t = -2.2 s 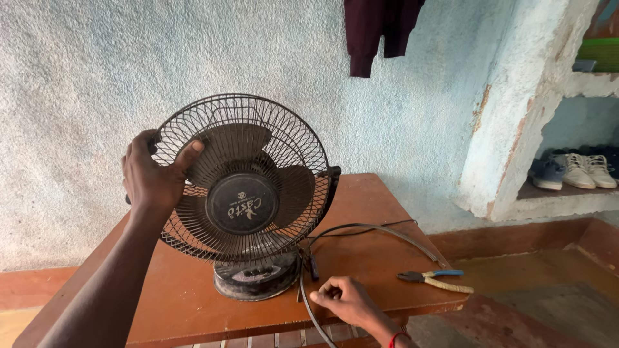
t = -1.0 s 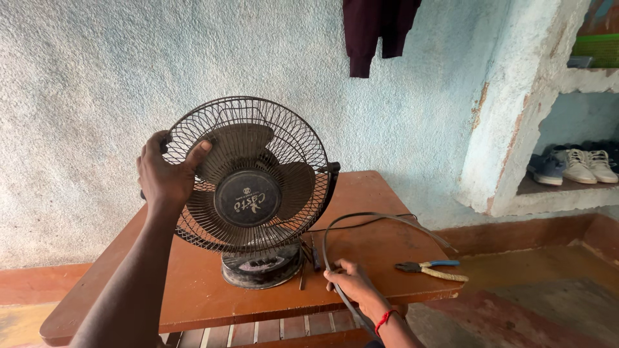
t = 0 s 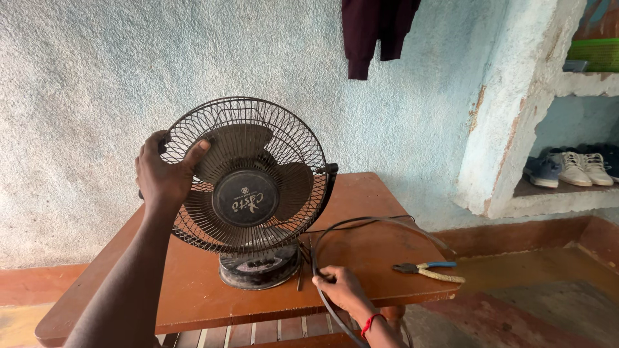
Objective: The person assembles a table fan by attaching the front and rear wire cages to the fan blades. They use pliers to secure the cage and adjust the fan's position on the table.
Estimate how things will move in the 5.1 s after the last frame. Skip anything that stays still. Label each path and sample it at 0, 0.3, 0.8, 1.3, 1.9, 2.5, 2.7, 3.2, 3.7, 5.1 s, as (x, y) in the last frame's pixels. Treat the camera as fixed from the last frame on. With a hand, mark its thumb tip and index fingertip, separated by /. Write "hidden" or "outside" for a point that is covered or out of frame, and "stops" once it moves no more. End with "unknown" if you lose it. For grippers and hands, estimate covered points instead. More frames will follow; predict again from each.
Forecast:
round wire front fan cage: (245, 195) (244, 197) (247, 203) (245, 209) (238, 228) (165, 277) (145, 297) (140, 298) (142, 292) (141, 293)
thin dark cage rim band: (317, 279) (317, 278) (318, 279) (317, 278) (316, 286) (316, 286) (316, 286) (316, 286) (316, 286) (314, 226)
left hand: (212, 149)/(163, 139) (209, 149)/(161, 138) (205, 154)/(165, 153) (201, 162)/(161, 152) (182, 187)/(146, 147) (75, 276)/(61, 244) (58, 295)/(57, 280) (2, 307)/(43, 315) (20, 310)/(11, 336) (277, 227)/(275, 230)
right hand: (313, 279)/(318, 277) (315, 277)/(319, 279) (316, 279)/(320, 279) (310, 275)/(323, 273) (331, 242)/(323, 250) (263, 255)/(245, 276) (223, 277)/(233, 284) (170, 305)/(177, 312) (229, 301)/(234, 300) (299, 249)/(309, 226)

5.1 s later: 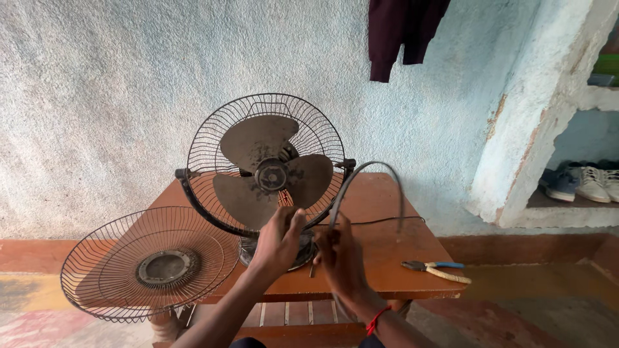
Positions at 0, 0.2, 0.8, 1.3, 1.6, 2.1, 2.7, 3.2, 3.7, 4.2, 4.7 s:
thin dark cage rim band: (335, 213) (305, 226) (291, 204) (245, 209) (217, 218) (223, 239) (259, 256) (225, 248) (221, 248) (216, 246) (213, 249)
left hand: (299, 212)/(296, 215) (305, 189)/(309, 204) (287, 211)/(289, 213) (237, 221)/(246, 226) (208, 244)/(220, 248) (230, 240)/(218, 220) (226, 230)/(234, 221) (201, 219)/(208, 211) (185, 217)/(190, 205) (182, 218)/(188, 201) (186, 217)/(196, 203)
right hand: (319, 233)/(329, 214) (288, 266)/(299, 235) (343, 272)/(349, 268) (377, 231)/(373, 219) (364, 200)/(356, 202) (320, 185)/(310, 177) (233, 228)/(237, 216) (217, 220)/(219, 207) (206, 213)/(205, 204) (194, 219)/(200, 208) (188, 218)/(189, 204)

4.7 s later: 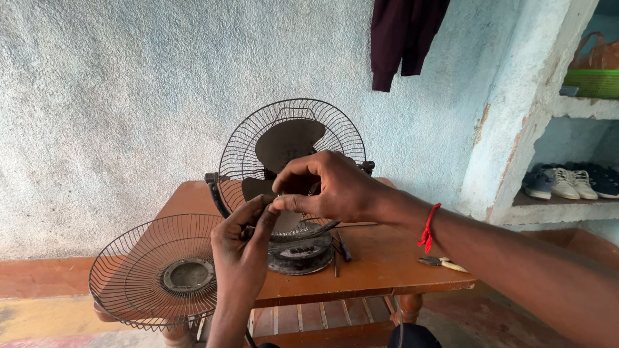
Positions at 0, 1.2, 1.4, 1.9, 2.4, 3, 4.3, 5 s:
small metal nut: hidden hidden hidden hidden hidden (279, 196) hidden (375, 266)
left hand: (272, 209)/(273, 198) (268, 208)/(270, 198) (267, 207)/(269, 196) (266, 207)/(270, 197) (266, 207)/(268, 198) (268, 208)/(270, 198) (291, 219)/(291, 207) (305, 228)/(301, 207)
right hand: (283, 208)/(279, 196) (271, 203)/(268, 198) (272, 203)/(271, 194) (274, 201)/(270, 196) (277, 204)/(269, 197) (282, 199)/(274, 193) (367, 267)/(370, 259) (314, 211)/(310, 207)

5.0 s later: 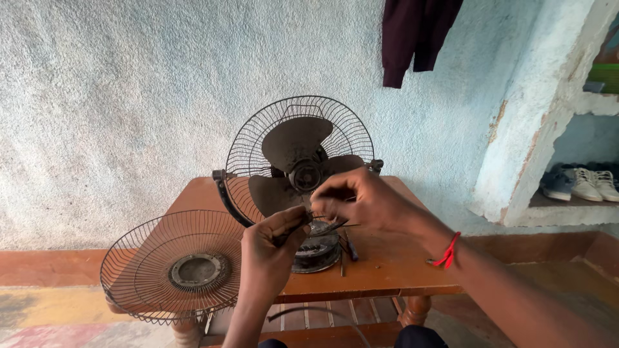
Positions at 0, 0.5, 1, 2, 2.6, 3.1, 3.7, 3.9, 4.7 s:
thin dark cage rim band: (324, 231) (299, 228) (268, 183) (282, 132) (274, 93) (276, 89) (276, 78) (269, 87) (263, 87)
left hand: (307, 227)/(303, 205) (307, 233)/(289, 202) (262, 218)/(271, 212) (243, 218)/(246, 212) (208, 139)/(205, 138) (222, 114)/(223, 113) (229, 106)/(215, 121) (211, 130)/(200, 137) (221, 198)/(214, 200)
right hand: (315, 211)/(312, 206) (318, 227)/(313, 220) (371, 134)/(365, 136) (434, 49)/(436, 57) (416, 102)/(421, 107) (410, 120)/(411, 122) (411, 122)/(417, 126) (418, 114)/(423, 116) (415, 115)/(419, 118)

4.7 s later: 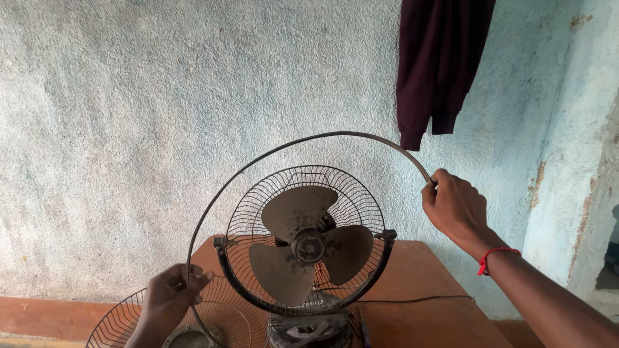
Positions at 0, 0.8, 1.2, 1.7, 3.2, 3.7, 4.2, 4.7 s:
thin dark cage rim band: (259, 159) (264, 163) (262, 169) (258, 171) (253, 183) stops
left hand: (209, 275)/(204, 276) (200, 252)/(199, 242) (191, 255)/(191, 245) (205, 253)/(205, 244) (227, 297)/(221, 291) (236, 302)/(226, 293) (257, 316)/(252, 314) (268, 316)/(267, 315)
right hand: (429, 187)/(436, 190) (431, 213)/(439, 213) (432, 230)/(440, 228) (415, 252)/(428, 246) (380, 270)/(380, 267) (379, 266)/(384, 265) (375, 274)/(378, 273) (375, 274)/(377, 276)

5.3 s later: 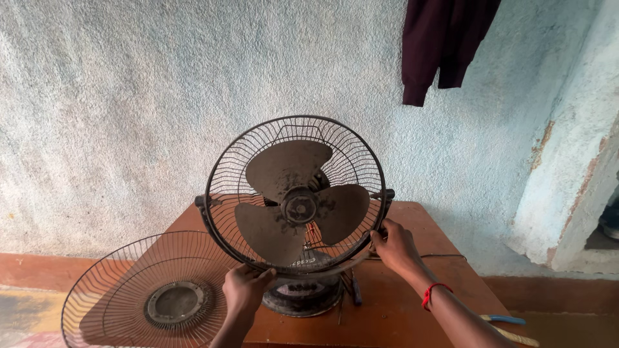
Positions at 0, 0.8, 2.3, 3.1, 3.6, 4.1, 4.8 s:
left hand: (271, 271)/(267, 269) (321, 268)/(318, 271) (328, 261)/(330, 262) (331, 260)/(336, 261) stops

